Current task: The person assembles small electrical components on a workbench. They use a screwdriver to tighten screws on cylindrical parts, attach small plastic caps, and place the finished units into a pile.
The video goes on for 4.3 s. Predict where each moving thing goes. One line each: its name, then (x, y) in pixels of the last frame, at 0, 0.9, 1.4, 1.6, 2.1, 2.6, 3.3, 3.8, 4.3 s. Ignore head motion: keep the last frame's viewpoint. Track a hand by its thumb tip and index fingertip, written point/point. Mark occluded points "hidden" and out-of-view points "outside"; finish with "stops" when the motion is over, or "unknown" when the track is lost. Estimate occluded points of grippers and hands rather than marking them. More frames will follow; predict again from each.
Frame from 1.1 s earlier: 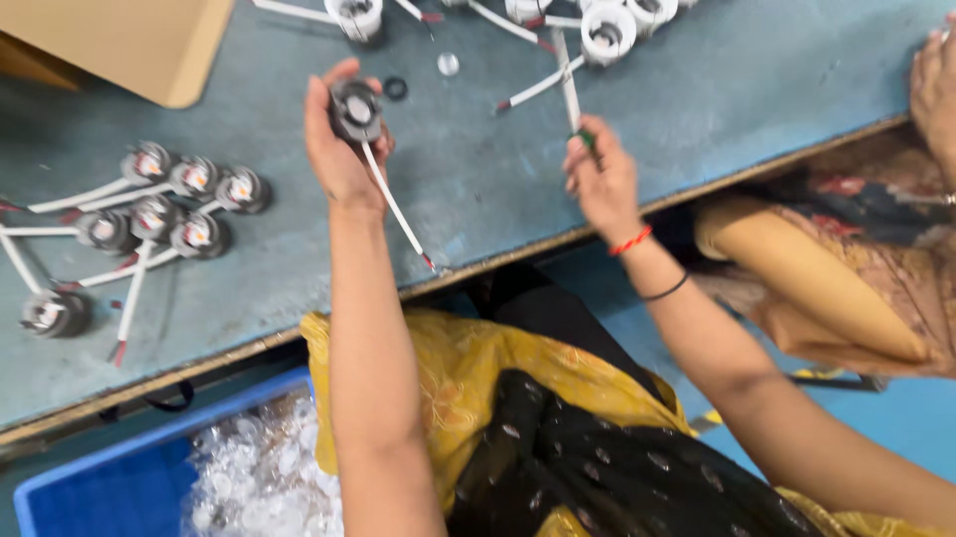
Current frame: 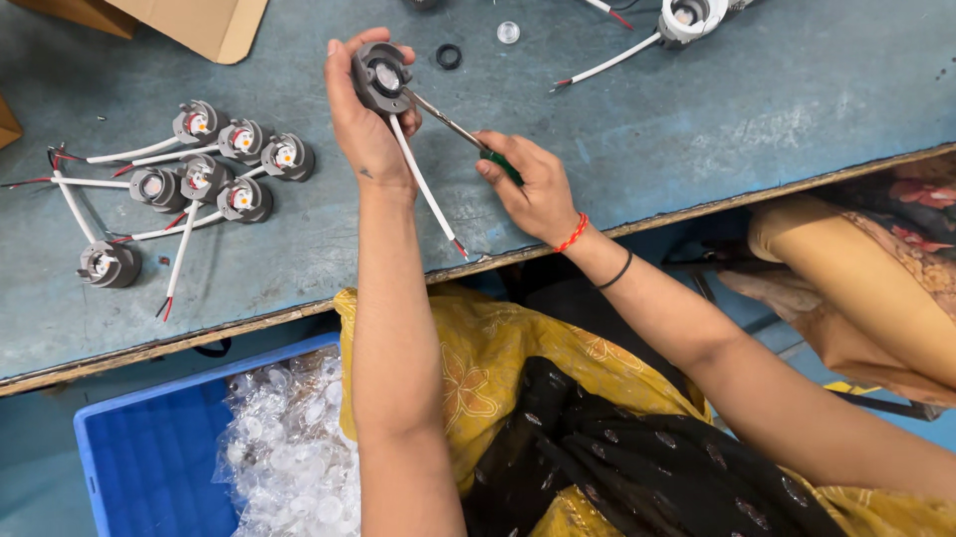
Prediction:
dark grey spotlight housing with white cable: (384, 79) (380, 78) (383, 82) (382, 82) (381, 75) (377, 65) (419, 85) (363, 105) (337, 114)
green-handled screwdriver: (471, 139) (463, 141) (468, 132) (464, 137) (460, 141) (451, 139) (459, 153) (504, 124) (523, 107)
left hand: (328, 48)/(381, 35) (327, 49)/(378, 41) (327, 51)/(379, 43) (328, 50)/(380, 42) (334, 34)/(374, 28) (323, 51)/(380, 28) (370, 51)/(413, 50) (266, 89)/(358, 68) (261, 106)/(342, 92)
right hand: (480, 164)/(480, 135) (482, 169)/(474, 130) (489, 163)/(481, 130) (487, 166)/(479, 133) (481, 169)/(472, 133) (472, 170)/(461, 136) (465, 174)/(456, 141) (511, 145)/(512, 109) (533, 141)/(536, 109)

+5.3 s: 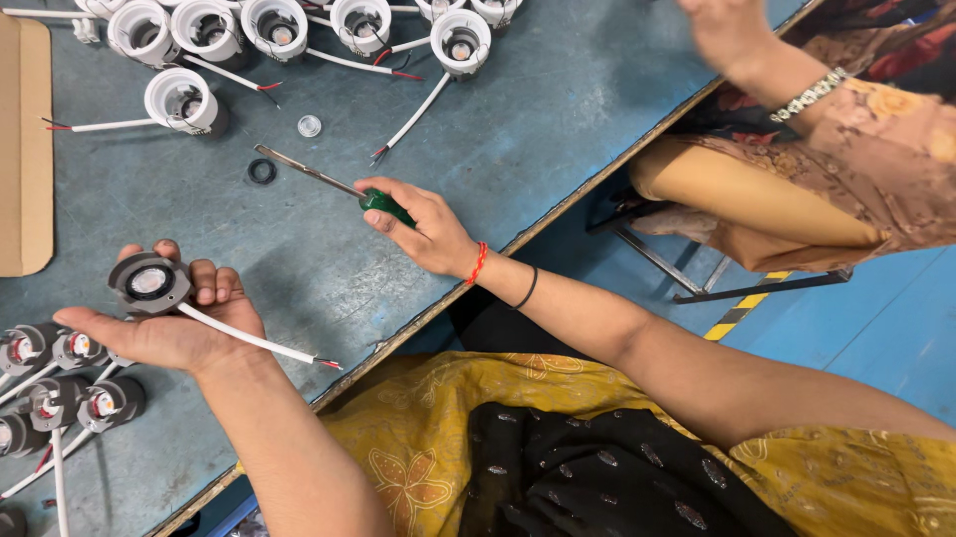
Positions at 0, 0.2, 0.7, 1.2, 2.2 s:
dark grey spotlight housing with white cable: (149, 283) (151, 282) (152, 280) (149, 286) (169, 255)
green-handled screwdriver: (344, 188) (345, 187) (345, 183) (349, 182) (379, 158)
left hand: (54, 326)/(136, 257) (52, 324)/(136, 256) (59, 324)/(137, 255) (58, 331)/(132, 261) (66, 280)/(160, 224)
right hand: (368, 219)/(359, 186) (370, 218)/(360, 185) (371, 215)/(362, 183) (373, 211)/(366, 181) (391, 167)/(377, 180)

